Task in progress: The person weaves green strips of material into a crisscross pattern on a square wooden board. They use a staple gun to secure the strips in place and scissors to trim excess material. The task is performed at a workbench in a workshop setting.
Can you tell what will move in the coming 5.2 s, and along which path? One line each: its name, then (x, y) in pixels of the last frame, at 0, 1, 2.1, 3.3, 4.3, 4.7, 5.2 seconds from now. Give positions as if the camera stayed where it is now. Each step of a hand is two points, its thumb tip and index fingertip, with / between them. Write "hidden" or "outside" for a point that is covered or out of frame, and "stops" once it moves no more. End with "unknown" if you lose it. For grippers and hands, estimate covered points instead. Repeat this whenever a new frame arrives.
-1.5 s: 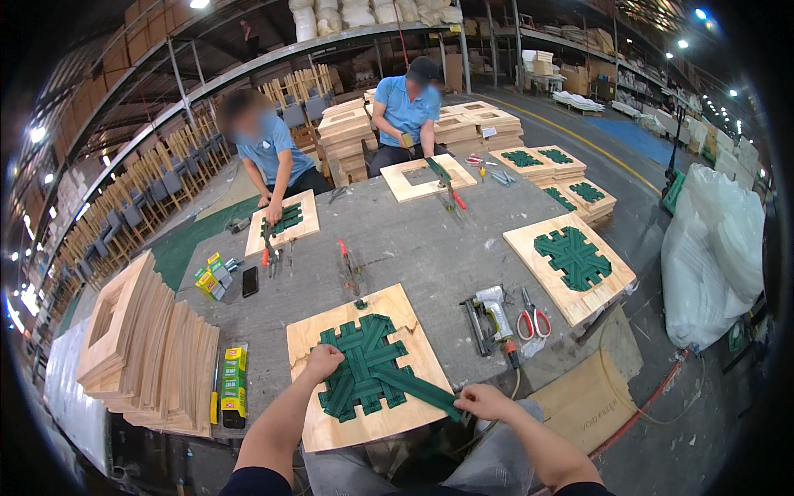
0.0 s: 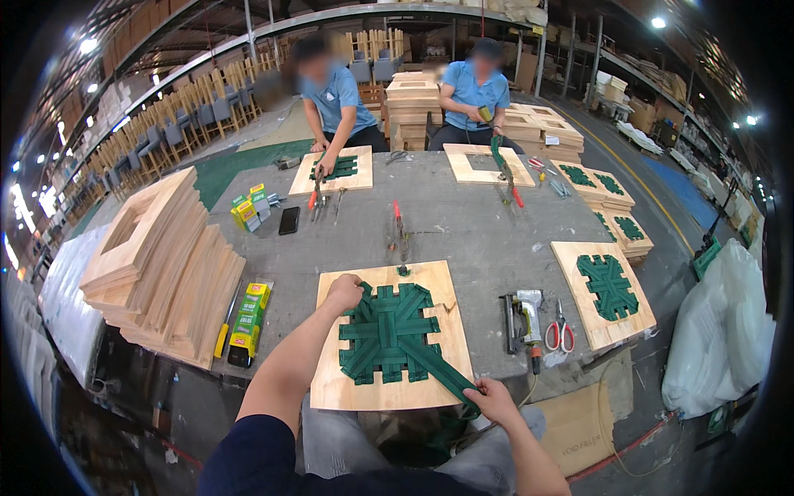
long green webbing strip: (434, 362) (443, 364) (420, 348) (416, 346) (439, 359) stops
pneumatic staple gun: (525, 320) (525, 320) (525, 320) (525, 320) (535, 325) (540, 308) (387, 295)
left hand: (362, 291)/(361, 284) (369, 295)/(367, 299) (366, 312)/(354, 300) (352, 299)/(349, 300) (361, 316)/(356, 301) stops
right hand: (465, 392)/(471, 391) (492, 401)/(496, 403) (378, 304)/(375, 299) (359, 292)/(362, 291) (532, 324)/(549, 321) (535, 299)/(543, 286) (372, 287)/(378, 282)

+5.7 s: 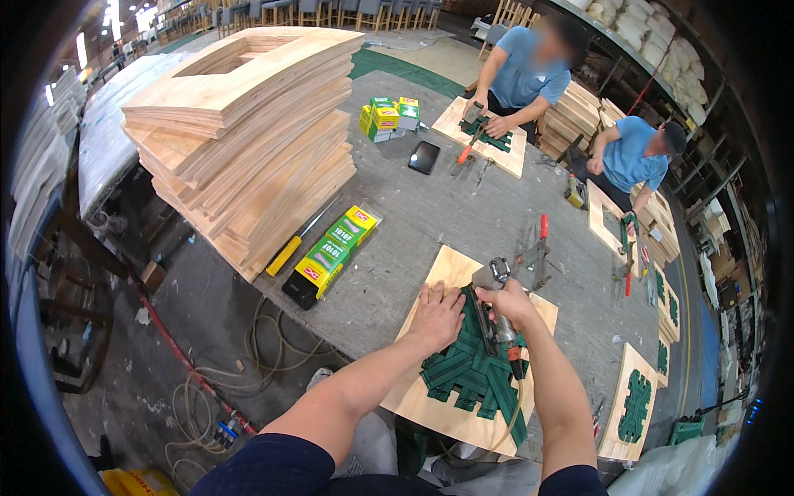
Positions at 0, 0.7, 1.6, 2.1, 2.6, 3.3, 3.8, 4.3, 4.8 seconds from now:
square wooden board with woven green webbing: (471, 352) (471, 352) (471, 352) (471, 352) (471, 352) (473, 344) (466, 335) stops
long green webbing strip: (501, 389) (501, 387) (501, 390) (502, 393) (511, 402) (503, 404) (482, 411) (489, 430) (482, 421)
pneumatic staple gun: (494, 301) (488, 306) (492, 306) (541, 348) (574, 405) stops
left hand: (463, 314)/(462, 294) (461, 311)/(459, 300) (459, 311)/(458, 302) (460, 311)/(460, 300) (462, 424)/(481, 400) (430, 416)/(468, 403) (405, 398)/(442, 387) (490, 445)/(492, 458) (485, 459)/(480, 475)
right hand: (477, 291)/(482, 293) (471, 298)/(476, 300) (474, 296)/(480, 298) (536, 326)/(539, 323) (582, 383)/(575, 388) (507, 428)/(516, 431) (476, 430)/(467, 438) (483, 477)/(466, 479) (479, 406)/(459, 412)

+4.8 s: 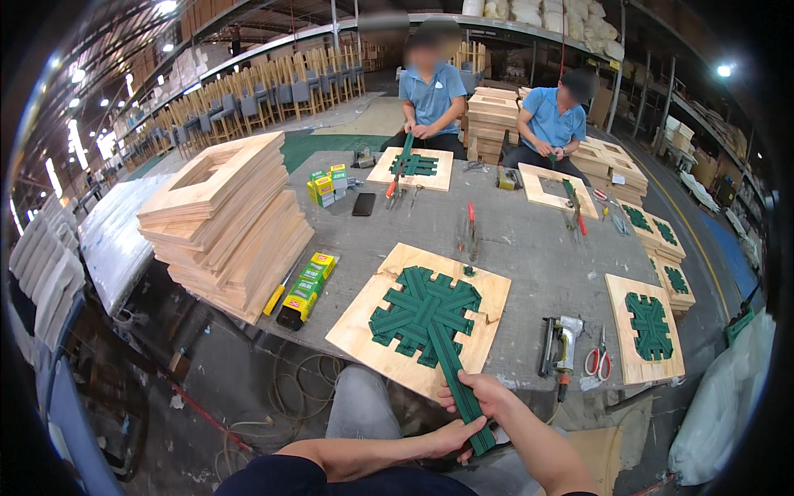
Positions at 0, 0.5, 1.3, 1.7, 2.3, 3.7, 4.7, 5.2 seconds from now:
long green webbing strip: (454, 373) (454, 358) (457, 385) (457, 389) (453, 375) (450, 374) (445, 365) (446, 368)
pneumatic staple gun: (562, 346) (562, 346) (562, 346) (562, 346) (562, 346) (560, 343) (470, 376) (463, 378)
left hand: (485, 417)/(493, 438) (441, 424)/(458, 388) (435, 407)/(465, 374) (431, 404)/(465, 380) (441, 443)/(457, 427) (469, 413)/(468, 406) (471, 405)/(474, 397) (473, 408)/(472, 398)
right hand: (462, 372)/(447, 383) (460, 367)/(452, 378) (465, 420)/(456, 434) (465, 426)/(458, 442) (463, 420)/(461, 430) (563, 342)/(570, 336) (462, 379)/(467, 374) (454, 381)/(458, 375)

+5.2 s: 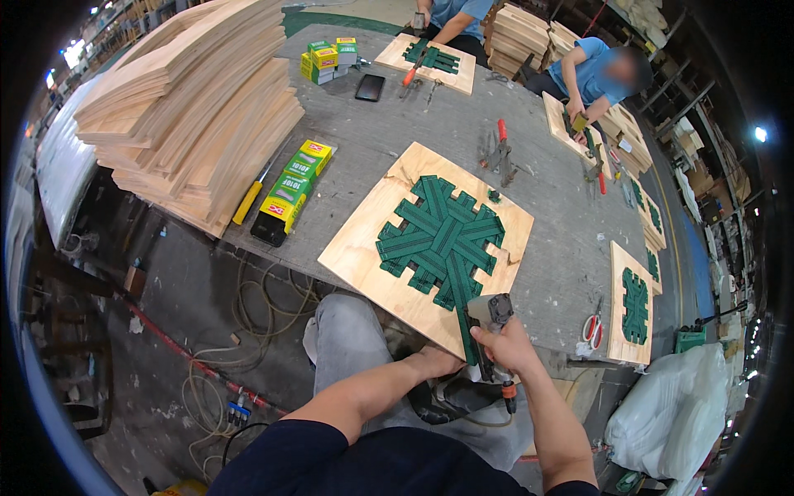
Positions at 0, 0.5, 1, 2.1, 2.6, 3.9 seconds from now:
long green webbing strip: (464, 312) (467, 311) (440, 309) (440, 303) (427, 294) (451, 294)
pneumatic staple gun: (491, 335) (504, 342) (509, 342) (492, 331) (496, 329) (553, 312)
left hand: (474, 354)/(475, 342) (477, 364)/(466, 359) (465, 273)/(465, 288) (463, 262)/(465, 276) (460, 278)/(449, 286) (465, 318)/(458, 311)
right hand: (473, 332)/(475, 323) (484, 332)/(489, 319) (492, 335)/(507, 305) (471, 327)/(476, 316) (485, 325)/(489, 315) (581, 326)/(596, 327)

